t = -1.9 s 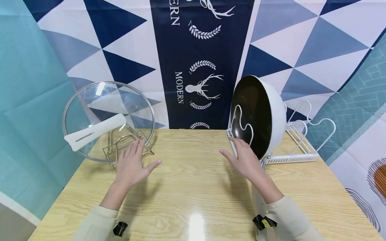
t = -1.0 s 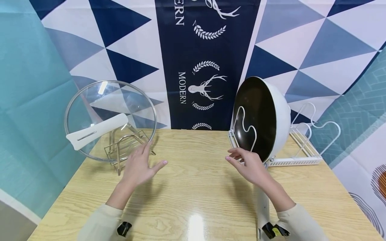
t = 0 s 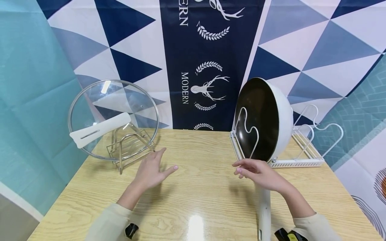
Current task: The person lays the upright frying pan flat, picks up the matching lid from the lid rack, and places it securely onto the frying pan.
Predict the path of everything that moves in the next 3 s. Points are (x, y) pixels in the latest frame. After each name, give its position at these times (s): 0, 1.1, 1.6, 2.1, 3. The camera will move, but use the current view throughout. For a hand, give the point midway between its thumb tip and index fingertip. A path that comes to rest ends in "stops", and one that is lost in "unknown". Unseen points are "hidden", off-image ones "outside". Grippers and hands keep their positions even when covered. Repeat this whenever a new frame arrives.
left hand: (177, 157) (184, 160) (189, 162) (193, 161) (203, 164)
right hand: (242, 169) (263, 170) (272, 172) (277, 174) (278, 176)

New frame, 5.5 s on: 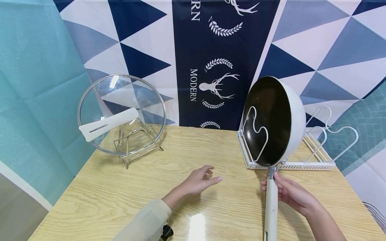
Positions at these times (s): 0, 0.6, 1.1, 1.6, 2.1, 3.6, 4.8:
left hand: (223, 172) (228, 175) (235, 178) (239, 182) (244, 185) (260, 194) (275, 205)

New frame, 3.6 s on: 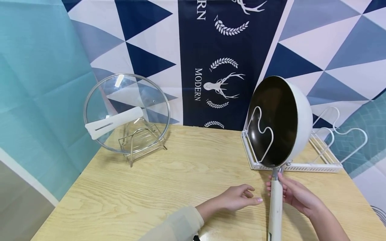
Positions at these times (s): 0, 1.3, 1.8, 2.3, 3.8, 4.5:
left hand: (264, 195) (280, 206) (286, 211) (289, 213) (296, 210) (293, 209)

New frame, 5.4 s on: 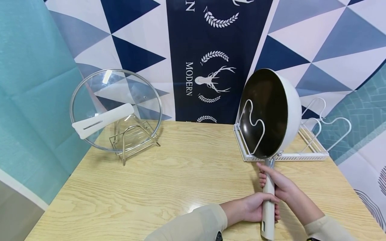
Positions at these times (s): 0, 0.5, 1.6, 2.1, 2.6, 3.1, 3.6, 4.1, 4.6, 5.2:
white frying pan with dark interior: (270, 114) (270, 114) (270, 114) (270, 114) (270, 114) (270, 114) (270, 114) (270, 114) (273, 110) (279, 105)
left hand: (284, 204) (284, 204) (285, 207) (285, 208) (287, 208) (288, 208) (289, 211) (289, 213) (290, 210) (294, 211)

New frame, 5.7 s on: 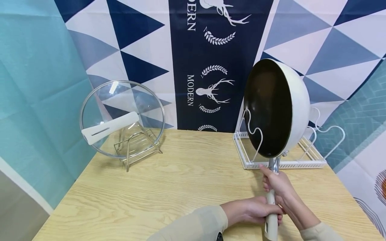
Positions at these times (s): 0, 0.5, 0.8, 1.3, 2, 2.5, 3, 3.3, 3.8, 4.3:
white frying pan with dark interior: (276, 108) (280, 106) (283, 103) (287, 96) (291, 87) (293, 85) (283, 82) (279, 80) (272, 77) (261, 77)
left hand: (290, 213) (291, 211) (292, 211) (291, 208) (290, 206) (291, 205) (282, 200) (278, 196) (270, 195) (265, 193)
right hand: (270, 169) (272, 167) (273, 167) (274, 163) (275, 160) (276, 159) (266, 157) (262, 155) (256, 154) (250, 154)

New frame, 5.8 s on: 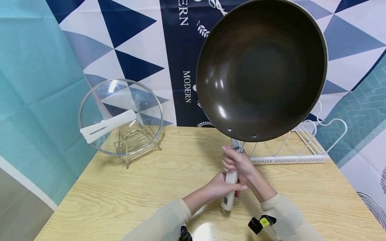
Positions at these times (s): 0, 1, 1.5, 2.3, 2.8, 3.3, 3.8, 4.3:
white frying pan with dark interior: (261, 72) (256, 83) (246, 83) (251, 84) (248, 85) (245, 85) (242, 84) (245, 88)
left hand: (250, 186) (244, 188) (242, 189) (239, 190) (237, 188) (235, 186) (234, 186) (232, 188)
right hand: (234, 154) (234, 155) (230, 155) (230, 153) (229, 151) (231, 146) (229, 148) (229, 150)

